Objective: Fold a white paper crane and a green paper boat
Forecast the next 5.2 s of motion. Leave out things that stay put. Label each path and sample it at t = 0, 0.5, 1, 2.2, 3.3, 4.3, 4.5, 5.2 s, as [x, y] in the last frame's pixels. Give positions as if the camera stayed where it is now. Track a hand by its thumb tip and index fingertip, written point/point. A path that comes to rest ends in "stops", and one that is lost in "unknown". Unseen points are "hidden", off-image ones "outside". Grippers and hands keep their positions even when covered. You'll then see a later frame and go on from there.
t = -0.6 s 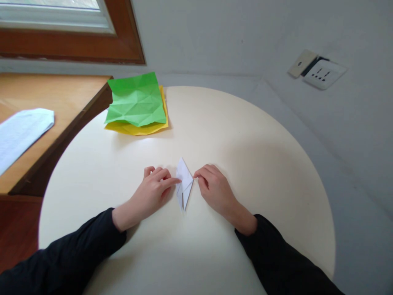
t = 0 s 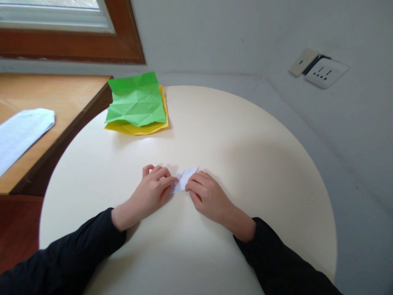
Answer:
left hand: [170, 182]/[178, 184] [175, 185]/[178, 185] [177, 188]/[179, 184] [175, 183]/[178, 185] [176, 183]/[178, 185] [176, 184]/[179, 184] [174, 183]/[180, 181] [176, 184]/[184, 178]
right hand: [192, 187]/[187, 195] [188, 189]/[183, 186] [184, 183]/[184, 189] [180, 179]/[183, 183] [179, 180]/[183, 182] [180, 179]/[183, 180] [180, 179]/[182, 180] [185, 178]/[186, 182]

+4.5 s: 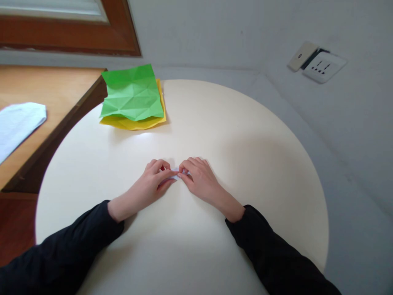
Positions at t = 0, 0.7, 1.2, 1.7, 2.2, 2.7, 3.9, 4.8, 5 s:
right hand: [179, 174]/[180, 174] [183, 173]/[184, 177] [183, 171]/[183, 174] [182, 169]/[183, 173] [187, 171]/[188, 172] [188, 169]/[188, 173] [186, 169]/[185, 173] stops

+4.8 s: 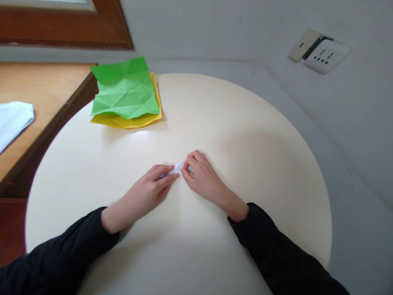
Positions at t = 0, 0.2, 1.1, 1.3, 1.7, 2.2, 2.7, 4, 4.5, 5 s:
white folded origami paper: [178, 170] [179, 169] [175, 170] [174, 167] [169, 157] [177, 167] [181, 132] stops
left hand: [171, 181]/[182, 176] [171, 182]/[182, 176] [164, 173]/[172, 167] [161, 169]/[167, 167] [162, 161]/[162, 162] [178, 168]/[176, 168] [183, 135]/[182, 135] [182, 130]/[177, 135] stops
right hand: [183, 168]/[183, 172] [182, 169]/[183, 171] [190, 173]/[185, 180] [183, 180]/[179, 187] [178, 177]/[176, 181] [179, 167]/[184, 168] [182, 131]/[186, 135] stops

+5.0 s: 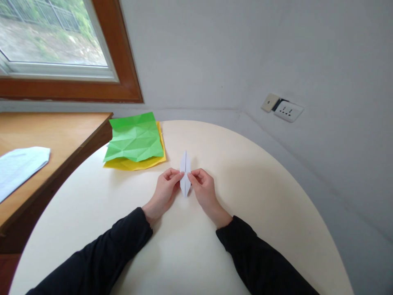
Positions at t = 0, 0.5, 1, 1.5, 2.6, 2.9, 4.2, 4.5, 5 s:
left hand: [185, 173]/[180, 177] [186, 174]/[182, 168] [188, 175]/[186, 171] [188, 175]/[185, 173] [183, 175]/[184, 173] [182, 175]/[184, 172] stops

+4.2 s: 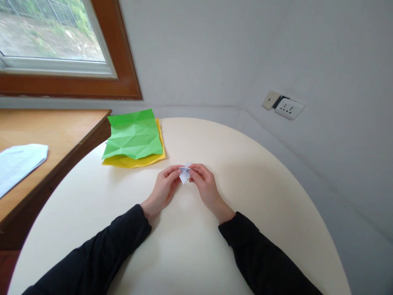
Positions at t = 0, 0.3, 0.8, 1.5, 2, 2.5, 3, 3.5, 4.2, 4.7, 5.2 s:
left hand: [184, 171]/[185, 168] [184, 171]/[186, 168] [184, 170]/[186, 168] [182, 171]/[183, 169] [188, 174]/[188, 168] [187, 176]/[188, 171] [188, 175]/[189, 173] [187, 175]/[181, 173] [182, 174]/[179, 172] [183, 176]/[183, 174] [181, 175]/[175, 173]

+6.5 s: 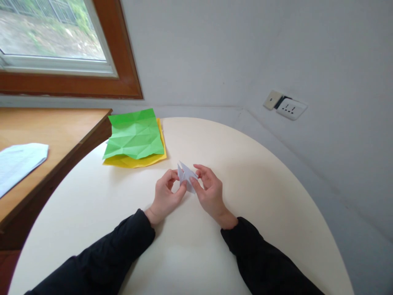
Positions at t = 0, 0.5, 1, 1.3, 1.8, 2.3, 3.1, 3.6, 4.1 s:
white folded origami paper: [187, 176] [189, 174] [189, 174] [187, 173] [186, 174] [186, 178] [184, 180] [187, 174] [195, 189]
left hand: [186, 181]/[179, 184] [183, 177]/[178, 177] [184, 176]/[181, 174] [183, 176]/[183, 176] [185, 178]/[187, 173] [185, 179]/[190, 176] [185, 178]/[188, 173] [186, 177]/[183, 174] [187, 186]/[189, 190]
right hand: [191, 178]/[193, 170] [193, 175]/[194, 177] [194, 175]/[196, 175] [193, 177]/[192, 178] [191, 179]/[186, 178] [191, 177]/[198, 171] [191, 177]/[193, 178] [192, 175]/[194, 170] [199, 181]/[192, 179]

